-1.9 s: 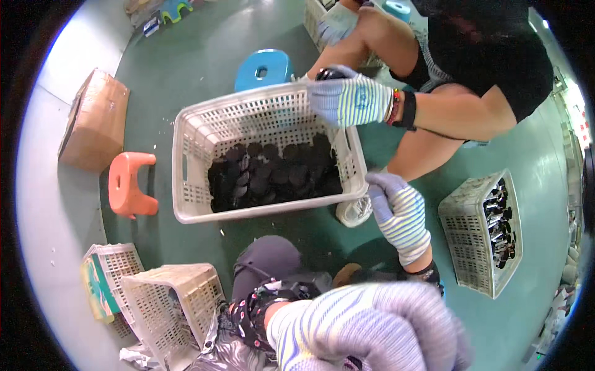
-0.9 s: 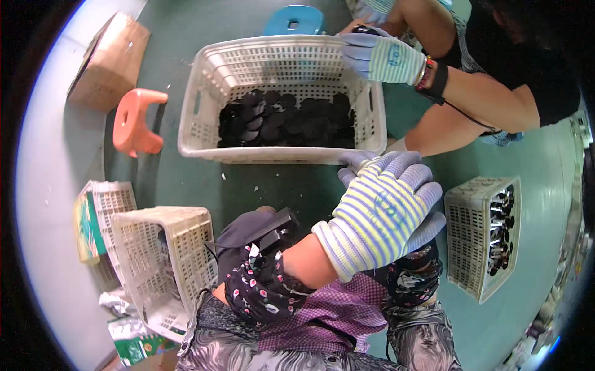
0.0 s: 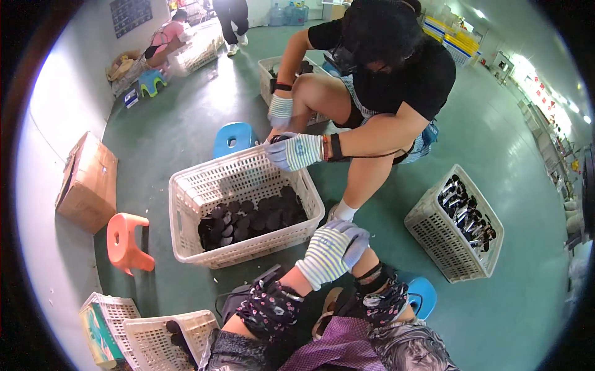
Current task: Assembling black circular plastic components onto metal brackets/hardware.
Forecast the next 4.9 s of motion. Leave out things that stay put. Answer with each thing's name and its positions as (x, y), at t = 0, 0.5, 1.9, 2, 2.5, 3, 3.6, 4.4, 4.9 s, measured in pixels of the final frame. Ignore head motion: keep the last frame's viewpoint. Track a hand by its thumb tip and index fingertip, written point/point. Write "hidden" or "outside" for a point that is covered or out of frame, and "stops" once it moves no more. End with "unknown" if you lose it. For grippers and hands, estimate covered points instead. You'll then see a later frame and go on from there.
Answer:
left hand: (366, 243)/(368, 236) (350, 236)/(348, 227) (340, 231)/(338, 226) (342, 232)/(341, 227) (352, 228)/(347, 224) stops
right hand: (328, 240)/(324, 236) (319, 233)/(314, 227) (321, 240)/(316, 234) (319, 239)/(312, 231) (325, 236)/(321, 219) (324, 238)/(321, 220) (322, 237)/(319, 220) (333, 236)/(325, 227) (333, 245)/(329, 232)

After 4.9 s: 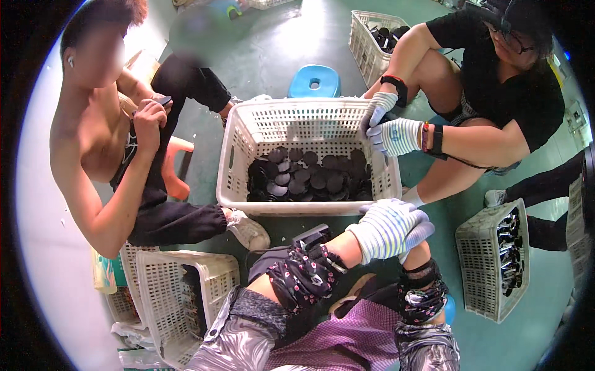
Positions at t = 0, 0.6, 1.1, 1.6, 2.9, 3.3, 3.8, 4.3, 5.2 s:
blue plastic stool: (449, 309) (449, 309) (449, 309) (420, 330) (417, 318) (417, 321) (410, 320) (420, 317) (436, 323)
left hand: (426, 231)/(421, 226) (403, 225)/(411, 215) (389, 200)/(396, 188) (394, 200)/(393, 185) (359, 203)/(359, 187) (357, 202)/(357, 187) (297, 133)/(301, 120) (274, 107)/(274, 99) (235, 173)/(236, 149)
right hand: (385, 232)/(386, 217) (376, 233)/(379, 230) (361, 245)/(364, 237) (435, 335)/(443, 320) (451, 330)/(452, 323) (477, 322)/(471, 309) (461, 307)/(452, 296) (433, 309)/(423, 302) (341, 308)/(338, 306)

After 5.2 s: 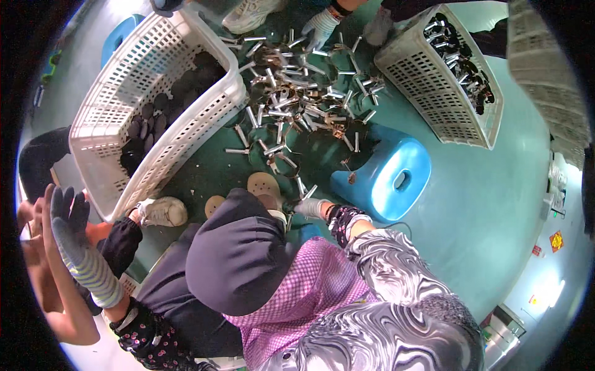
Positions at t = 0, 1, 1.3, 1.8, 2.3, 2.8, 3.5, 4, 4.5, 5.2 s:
metal ring bracket: (348, 173) (348, 173) (348, 173) (349, 182) (320, 171) (322, 127) hidden hidden hidden hidden
left hand: (72, 214)/(64, 191) (70, 208)/(75, 191) (89, 203)/(85, 186) (87, 197)/(87, 176) (81, 201)/(87, 172) (94, 178)/(97, 143) (146, 143)/(148, 139) (153, 165)/(145, 148) (144, 139)/(139, 135) (96, 277)/(88, 229)
right hand: (305, 210)/(301, 209) (355, 168)/(355, 166) (372, 166)/(371, 162) (362, 191)/(367, 189) (349, 162)/(349, 161) (321, 124)/(323, 101) (308, 123)/(304, 108) (291, 108)/(292, 99) (295, 109)/(294, 101) (312, 108)/(315, 102)

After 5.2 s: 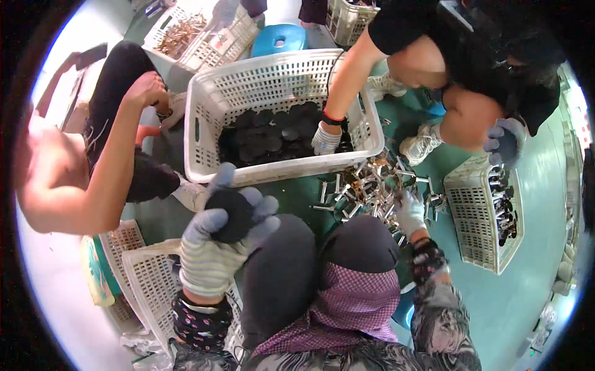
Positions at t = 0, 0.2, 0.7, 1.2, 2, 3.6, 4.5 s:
black plastic disc: (229, 215) (248, 248) (305, 292) (322, 296) (268, 288) (294, 317) (316, 295)
metal ring bracket: (398, 197) (413, 212) (329, 319) (321, 325) (304, 326) (301, 318) (333, 308)
left hand: (219, 215)/(230, 170) (226, 237)/(254, 193) (318, 300)/(334, 264) (307, 300)/(330, 269) (225, 281)/(273, 237) (274, 320)/(320, 280) (297, 275)/(306, 230)
right hand: (398, 199)/(401, 195) (431, 219)/(434, 214) (336, 355)/(340, 343) (321, 350)/(318, 331) (317, 361)/(309, 348) (311, 320)/(306, 339) (363, 302)/(330, 282)

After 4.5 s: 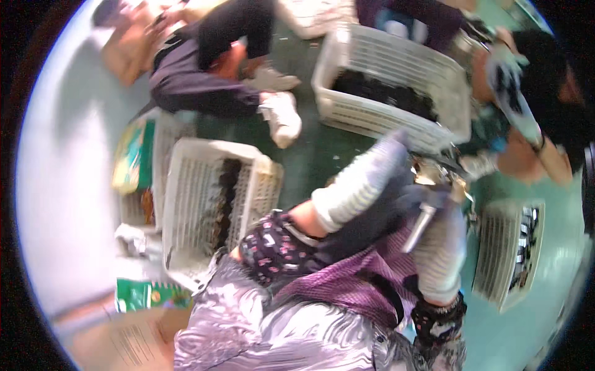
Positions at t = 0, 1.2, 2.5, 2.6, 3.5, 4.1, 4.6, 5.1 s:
black plastic disc: (416, 197) hidden (237, 172) (237, 172) (221, 172) hidden hidden hidden
metal ring bracket: (425, 213) (247, 210) (250, 186) (252, 180) hidden hidden hidden hidden
left hand: (415, 165)/(417, 148) (248, 213)/(246, 208) (249, 190)/(250, 183) (253, 187)/(255, 180) (225, 172)/(226, 167) (351, 125)/(358, 94) (353, 94)/(347, 93) (328, 103)/(341, 86)
right hand: (458, 201)/(427, 191) (389, 165)/(384, 139) (389, 159)/(384, 142) (393, 164)/(385, 147) (435, 155)/(424, 130) (483, 179)/(473, 172) (457, 194)/(450, 190) (451, 220)/(447, 219)

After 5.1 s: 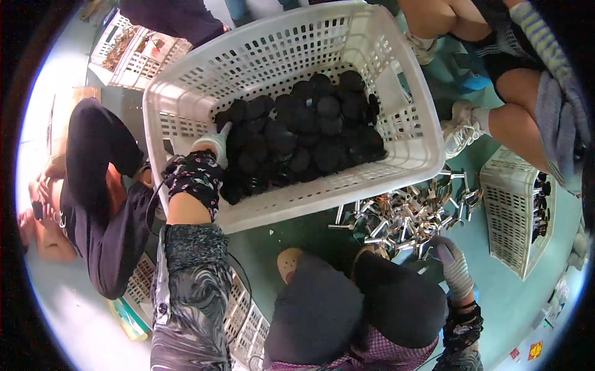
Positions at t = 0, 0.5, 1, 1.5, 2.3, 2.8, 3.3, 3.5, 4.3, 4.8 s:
handful of black plastic discs: hidden hidden (229, 159) (206, 176) outside (335, 359) stops
left hand: (226, 166)/(231, 125) (230, 163)/(230, 130) (237, 171)/(232, 141) (225, 221)/(232, 170) outside outside (223, 188)/(221, 165) (239, 161)/(241, 143) (278, 183)/(276, 144) (271, 193)/(277, 145)
right hand: (440, 248)/(437, 240) (444, 244)/(439, 239) (445, 241)/(438, 235) (441, 270)/(431, 258) outside (300, 365)/(301, 353) (441, 271)/(442, 257) (431, 250)/(431, 240) (428, 247)/(428, 241) (427, 248)/(427, 239)

